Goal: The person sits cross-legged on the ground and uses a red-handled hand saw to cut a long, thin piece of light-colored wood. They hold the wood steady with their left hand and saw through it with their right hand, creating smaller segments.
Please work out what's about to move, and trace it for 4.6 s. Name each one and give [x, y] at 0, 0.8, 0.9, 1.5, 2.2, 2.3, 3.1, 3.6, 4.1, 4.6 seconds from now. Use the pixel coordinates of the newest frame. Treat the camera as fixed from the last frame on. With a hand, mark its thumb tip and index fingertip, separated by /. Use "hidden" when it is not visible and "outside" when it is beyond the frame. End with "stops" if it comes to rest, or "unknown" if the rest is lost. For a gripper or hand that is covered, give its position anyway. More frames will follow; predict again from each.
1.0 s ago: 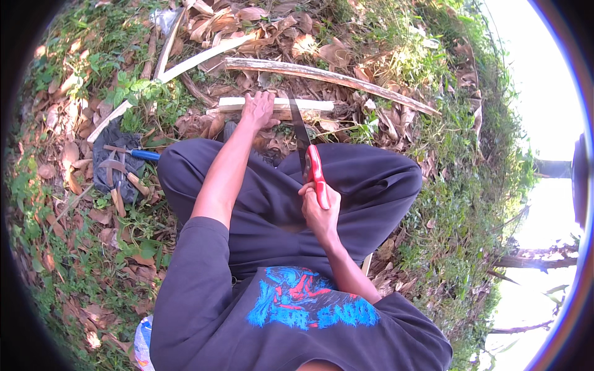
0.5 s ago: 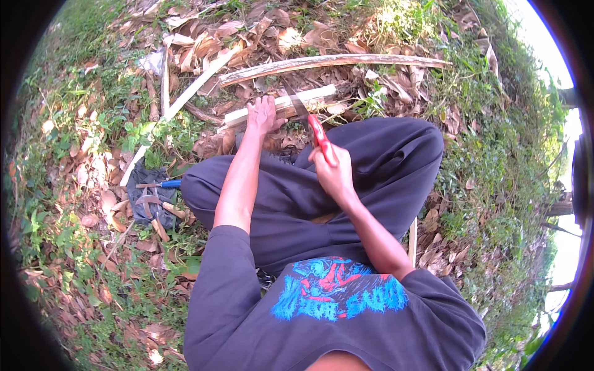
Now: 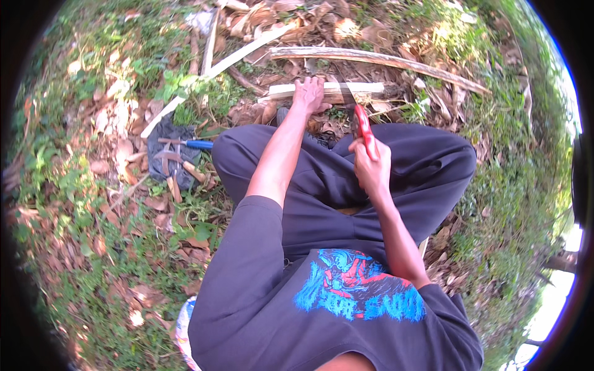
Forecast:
red-handled hand saw: [358, 113] [351, 103] [349, 107] [356, 122] [358, 126] [360, 114] [356, 115] [349, 111] [354, 110] [351, 105]
right hand: [361, 148]/[354, 154] [352, 133]/[347, 137] [353, 141]/[347, 146] [359, 155]/[352, 159] [358, 155]/[350, 162] [363, 145]/[356, 149] [359, 146]/[353, 151] [344, 147]/[342, 153] [356, 143]/[352, 151] [351, 138]/[347, 147]

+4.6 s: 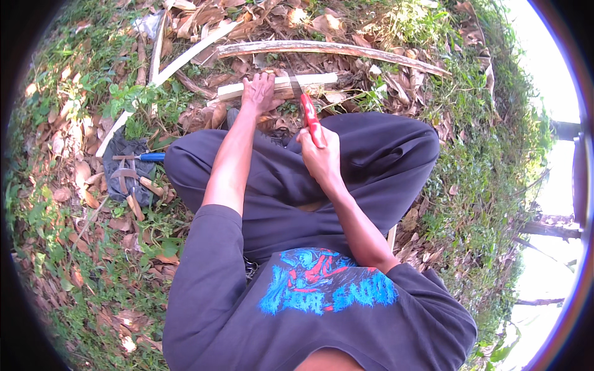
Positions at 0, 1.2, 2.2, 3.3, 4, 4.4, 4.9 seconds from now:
red-handled hand saw: [304, 100] [308, 101] [310, 98] [311, 124] [310, 130] [311, 127] [302, 105]
right hand: [306, 135]/[303, 144] [304, 136]/[307, 145] [305, 129]/[306, 137] [308, 158]/[305, 163] [306, 162]/[305, 166] [306, 151]/[304, 155] [297, 138]/[300, 143]

